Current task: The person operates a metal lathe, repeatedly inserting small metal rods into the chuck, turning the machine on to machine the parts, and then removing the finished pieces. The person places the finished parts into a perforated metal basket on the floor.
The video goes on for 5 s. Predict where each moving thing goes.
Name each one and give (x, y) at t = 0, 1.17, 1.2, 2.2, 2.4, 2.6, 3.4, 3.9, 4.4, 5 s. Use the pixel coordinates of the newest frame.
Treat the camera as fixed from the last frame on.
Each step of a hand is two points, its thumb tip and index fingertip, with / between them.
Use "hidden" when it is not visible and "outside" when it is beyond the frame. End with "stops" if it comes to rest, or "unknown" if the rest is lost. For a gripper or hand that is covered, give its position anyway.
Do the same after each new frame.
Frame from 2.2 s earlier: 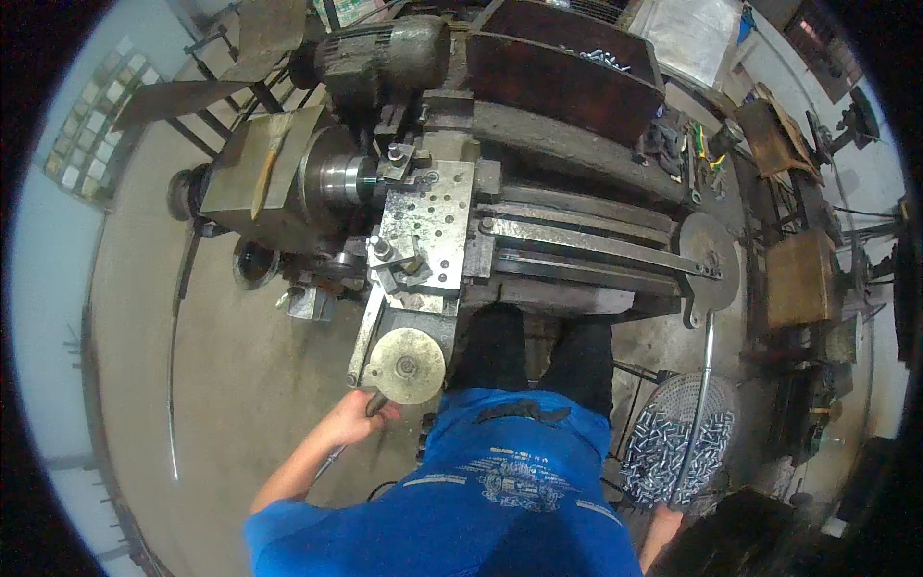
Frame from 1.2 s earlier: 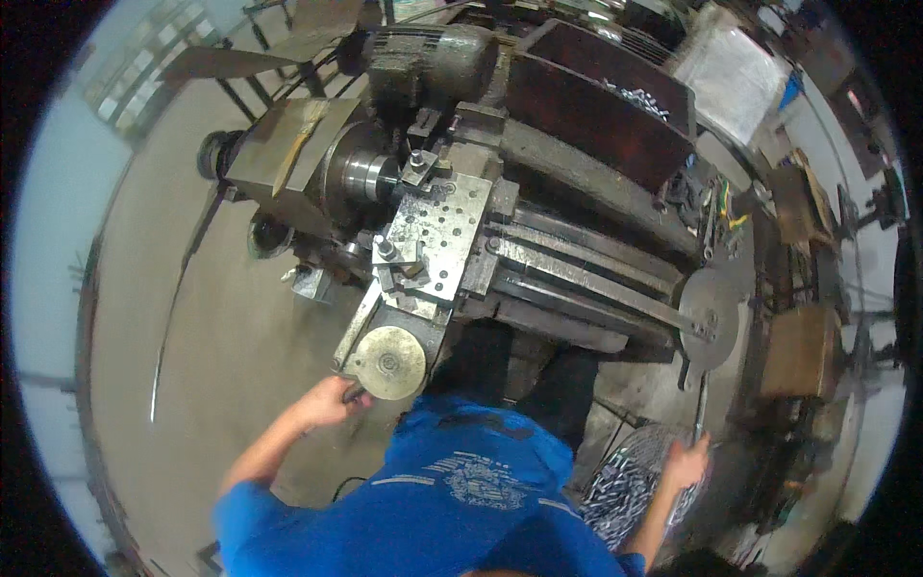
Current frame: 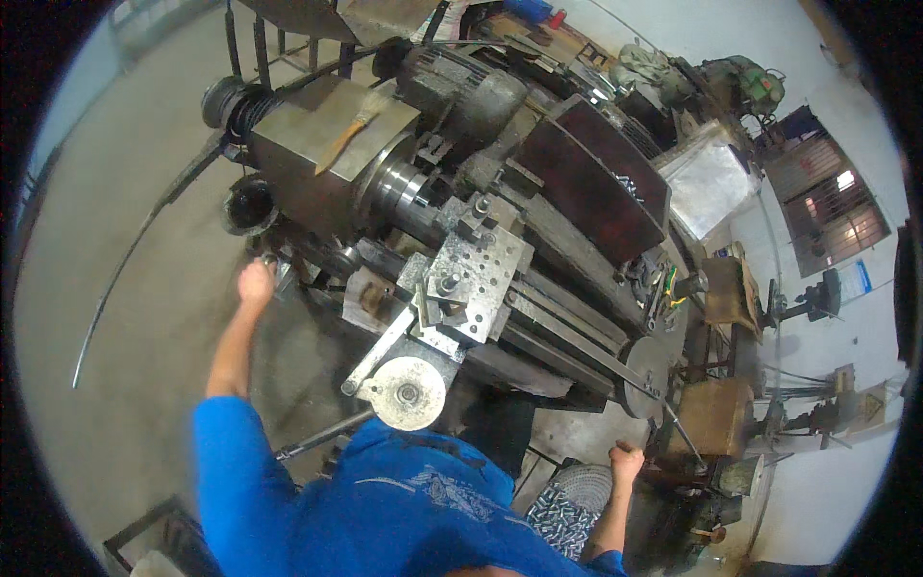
small metal rod: (423, 201) hidden hidden (519, 283) (551, 258) (517, 272) (535, 294) (530, 328) (536, 313) (541, 308)
long steel chuck lever: (127, 257) (170, 295) (172, 295) (163, 303) stops
left hand: (276, 265)/(265, 268) (175, 330)/(161, 344) (174, 331)/(161, 344) (472, 256)/(477, 211) (413, 234)/(409, 203) (489, 270)/(488, 231) (529, 306)/(534, 290) (514, 257)/(510, 244) (535, 297)/(529, 275) (534, 303)/(536, 285)
right hand: (617, 451)/(623, 441) (427, 215)/(432, 206) (429, 216)/(434, 207) (542, 340)/(516, 296) (562, 307)/(544, 276) (542, 322)/(519, 289) (553, 348)/(524, 309) (557, 381)/(525, 347) (553, 371)/(530, 330) (543, 357)/(538, 322)

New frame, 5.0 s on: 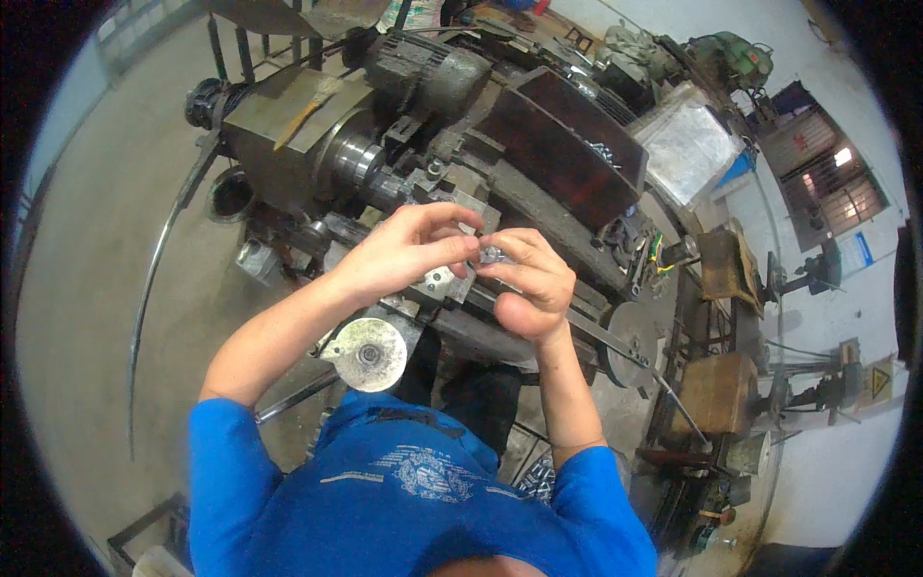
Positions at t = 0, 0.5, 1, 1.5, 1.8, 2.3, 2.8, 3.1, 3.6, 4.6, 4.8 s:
wooden-handled brush: (303, 117) (303, 117) (303, 117) (303, 117) (303, 117) (303, 117) (299, 121) (378, 172) (377, 194) (389, 178) (355, 121)
small metal rod: (490, 254) (493, 251) (497, 269) (500, 252) (512, 249) (583, 189) hidden hidden hidden hidden hidden
left hand: (475, 244)/(483, 231) (477, 257)/(499, 233) (494, 255)/(506, 243) (469, 258)/(491, 235) (471, 277)/(489, 269) (322, 177)/(319, 165) (297, 152)/(289, 127) (351, 186)/(355, 171) (366, 203)/(361, 201) (373, 184)/(374, 175) (330, 143)/(333, 130)
right hand: (490, 300)/(485, 266) (489, 293)/(491, 260) (497, 317)/(487, 281) (508, 299)/(498, 263) (512, 295)/(504, 260) (583, 213)/(582, 192) (528, 279)/(530, 247) (542, 330)/(543, 302) (557, 355)/(559, 329) (571, 383)/(569, 360) (571, 388)/(570, 366)

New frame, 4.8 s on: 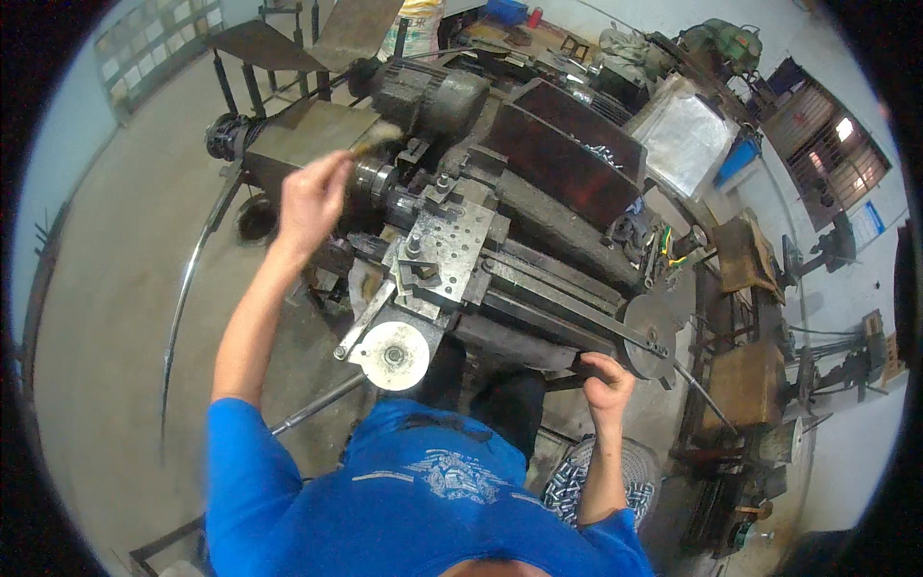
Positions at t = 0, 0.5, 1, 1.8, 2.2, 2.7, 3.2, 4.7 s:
wooden-handled brush: (365, 144) (351, 129) (364, 119) (303, 102) (293, 117) (321, 130) hidden (274, 151)
left hand: (345, 165)/(346, 153) (324, 141)/(323, 131) (341, 131)/(350, 121) (301, 114)/(303, 107) (279, 132)/(288, 116) (288, 154)/(294, 133) (236, 144)/(238, 130) (529, 313)/(513, 338)
right hand: (590, 379)/(587, 358) (591, 383)/(586, 360) (592, 390)/(589, 369) (603, 396)/(600, 376) (616, 413)/(615, 394) (628, 436)/(631, 427) (615, 478)/(620, 474) (539, 375)/(528, 337)

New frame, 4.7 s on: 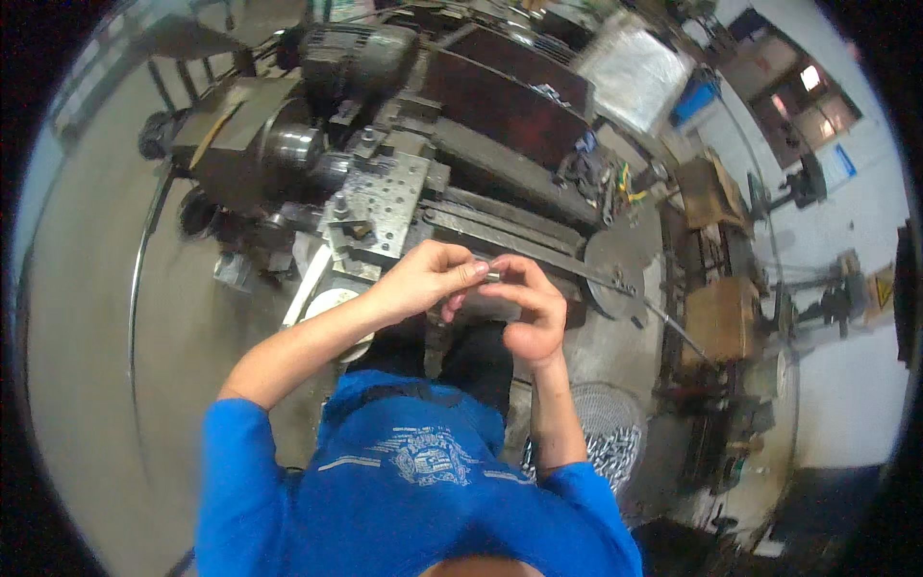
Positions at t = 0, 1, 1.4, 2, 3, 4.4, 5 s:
small metal rod: (490, 274) (328, 157) (337, 160) (329, 162) (330, 153) stops
long steel chuck lever: (140, 260) (140, 260) (128, 303) (134, 298) (103, 285) stops
carriage lever with steel disc: (678, 330) (678, 330) (678, 330) (678, 330) (678, 330) (638, 363) (619, 364)
left hand: (485, 264)/(472, 293) (118, 288)/(117, 276) (134, 319)/(147, 334) (144, 347)/(138, 345) (202, 274)/(196, 269) (295, 386)/(299, 377) (293, 387)/(302, 378)
right hand: (503, 331)/(487, 290) (345, 169)/(332, 158) (354, 171)/(343, 163) (343, 167)/(333, 161) (419, 183)/(402, 151) (634, 380)/(644, 377) (609, 389)/(620, 389)

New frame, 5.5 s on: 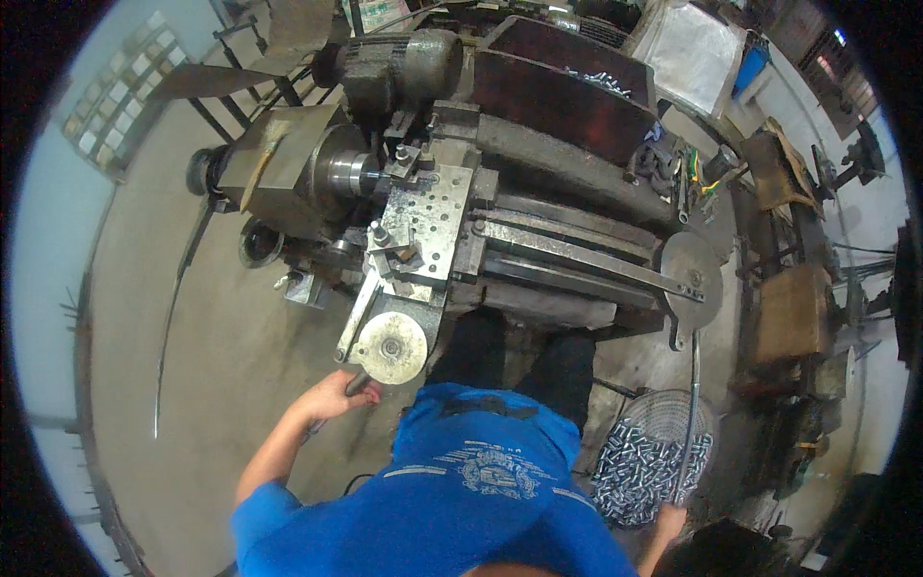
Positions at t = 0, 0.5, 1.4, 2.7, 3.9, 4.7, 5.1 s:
cross-slide lever with brass disc: (356, 384) (358, 384) (359, 383) (361, 383) (363, 386) (357, 389) (338, 402)
carriage lever with steel disc: (694, 401) (697, 406) (694, 406) (690, 410) (686, 410) (717, 375) (740, 312)
left hand: (369, 400)/(376, 394) (369, 400)/(380, 391) (373, 401)/(380, 394) (375, 401)/(384, 394) (375, 405)/(382, 397) (365, 407)/(358, 397) (305, 346)/(309, 342)
right hand: (668, 499)/(676, 502) (665, 512)/(670, 517) (659, 513)/(664, 520) (647, 519)/(654, 524) (631, 526)/(640, 527) (714, 397)/(731, 390) (757, 327)/(766, 321)

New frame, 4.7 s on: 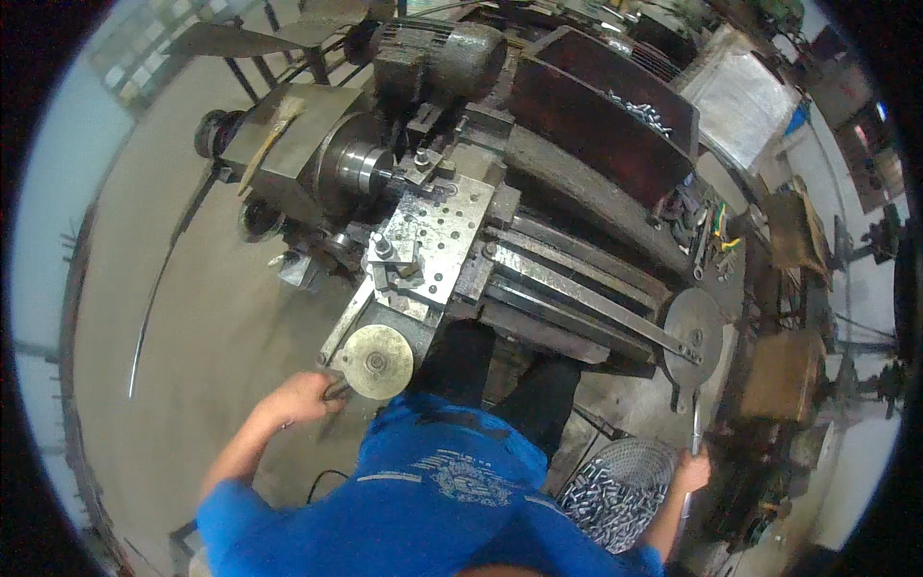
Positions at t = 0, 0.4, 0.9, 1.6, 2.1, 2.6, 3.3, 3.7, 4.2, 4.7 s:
wooden-handled brush: (270, 141) (270, 141) (270, 141) (270, 141) (270, 141) (270, 141) (270, 141) (273, 131) (373, 183) (350, 123)
small metal rod: (385, 175) (385, 175) (385, 175) (385, 175) (387, 172) (387, 161) (536, 181) hidden hidden hidden
long steel chuck lever: (157, 281) (157, 281) (157, 281) (157, 281) (182, 293) (174, 284) (151, 307) stops
cross-slide lever with brass disc: (335, 389) (314, 401) stops
carriage lever with steel disc: (695, 436) (731, 377) (744, 413) stops
left hand: (340, 407)/(335, 394) (289, 330)/(294, 325) (297, 261)/(289, 258) (268, 254)/(265, 245) (195, 313)/(192, 323) (200, 318)/(191, 302) (308, 228)/(319, 195) (271, 165)/(262, 144) (359, 203)/(361, 194) (325, 151)/(328, 135)
right hand: (687, 451)/(704, 447) (743, 391)/(753, 386) (668, 449)/(675, 442) (523, 212)/(515, 176) (393, 186)/(393, 177) (411, 214)/(383, 176) (545, 221)/(533, 188) (563, 187)/(563, 138) (548, 363)/(556, 325) (581, 389)/(583, 357)

